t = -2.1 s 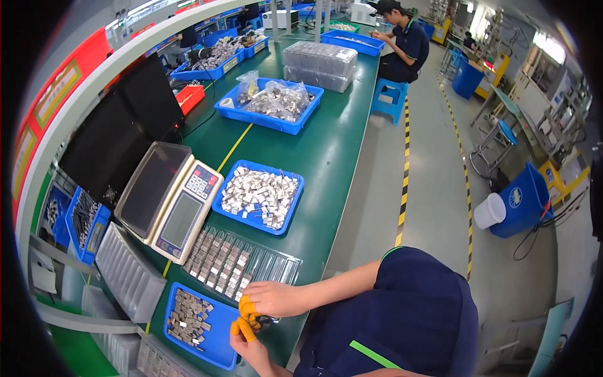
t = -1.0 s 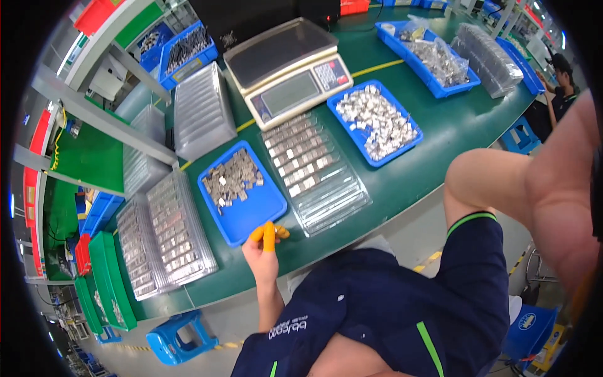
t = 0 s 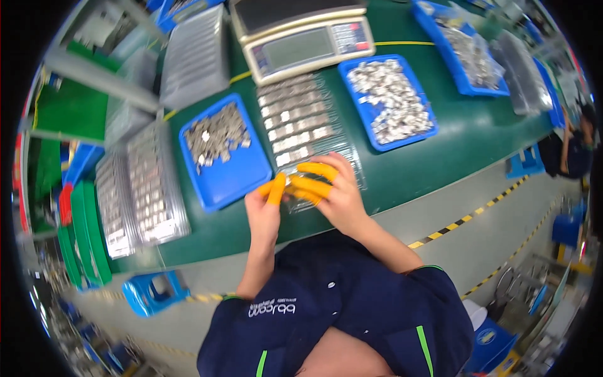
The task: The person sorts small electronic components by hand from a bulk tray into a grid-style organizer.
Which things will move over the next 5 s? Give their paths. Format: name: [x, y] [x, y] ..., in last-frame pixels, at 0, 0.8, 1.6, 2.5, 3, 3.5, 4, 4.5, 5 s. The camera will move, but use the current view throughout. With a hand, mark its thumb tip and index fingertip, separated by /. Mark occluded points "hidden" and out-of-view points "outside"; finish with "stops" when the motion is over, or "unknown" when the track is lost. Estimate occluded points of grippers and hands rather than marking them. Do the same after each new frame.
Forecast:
small metal-cased component: [288, 183] [318, 149] stops
small square metal shell: hidden hidden hidden [239, 147] [300, 153] [309, 166] [317, 156] [318, 162] [318, 156]
small white wired component: hidden hidden hidden [410, 107] [308, 153] [316, 165] [319, 155] [320, 162] [319, 157]
left hand: [282, 179]/[290, 183] [307, 189]/[306, 177] [265, 175]/[259, 164] [240, 155]/[232, 142] [294, 161]/[293, 149] [301, 168]/[298, 155] [312, 163]/[312, 155] [315, 167]/[313, 163] [317, 164]/[318, 161]
right hand: [308, 195]/[302, 179] [334, 153]/[329, 145] [391, 119]/[391, 105] [408, 108]/[411, 100] [318, 155]/[316, 141] [325, 164]/[322, 150] [320, 166]/[318, 151] [331, 166]/[324, 147] [331, 164]/[330, 152]

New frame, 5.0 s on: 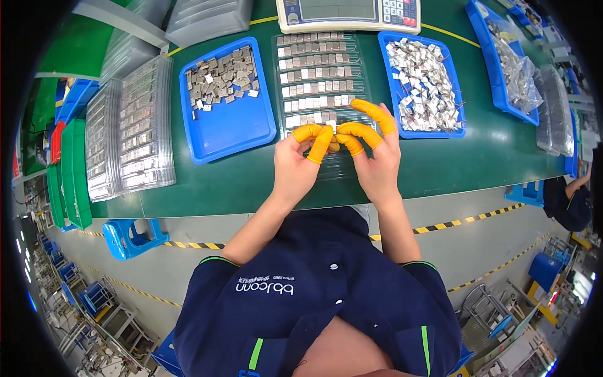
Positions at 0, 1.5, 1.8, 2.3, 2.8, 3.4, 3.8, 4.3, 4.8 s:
small square metal shell: [332, 126] [341, 116] stops
small white wired component: [333, 127] [341, 116] stops
small square metal shell: hidden hidden hidden [247, 96] [305, 117] [317, 119] [321, 141] [324, 134] [333, 143]
small white wired component: hidden hidden [426, 93] [412, 98] [314, 118] [325, 120] [330, 141] [327, 135] [335, 144]
left hand: [330, 136]/[332, 132] [232, 98]/[226, 96] [247, 102]/[237, 94] [242, 105]/[238, 95] [300, 129]/[296, 114] [307, 137]/[306, 118] [311, 145]/[312, 129] [315, 139]/[318, 130] [330, 140]/[331, 134]
right hand: [346, 139]/[347, 126] [435, 92]/[439, 84] [423, 101]/[429, 92] [417, 102]/[420, 93] [324, 118]/[325, 107] [335, 129]/[336, 117] [335, 145]/[333, 131] [330, 145]/[328, 133] [347, 153]/[346, 138]

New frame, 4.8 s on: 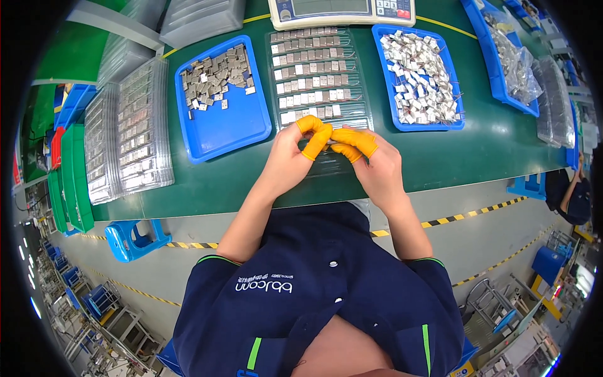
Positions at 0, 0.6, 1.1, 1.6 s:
small square metal shell: [331, 139] [334, 131] [347, 112] [347, 112]
small white wired component: [333, 139] [336, 132] [347, 112] [347, 112]
left hand: [327, 135]/[327, 129] [331, 134]/[327, 128] [244, 115]/[240, 107] [231, 110]/[221, 100]
right hand: [344, 148]/[342, 132] [347, 142]/[349, 131] [363, 118]/[361, 110] [417, 98]/[425, 88]

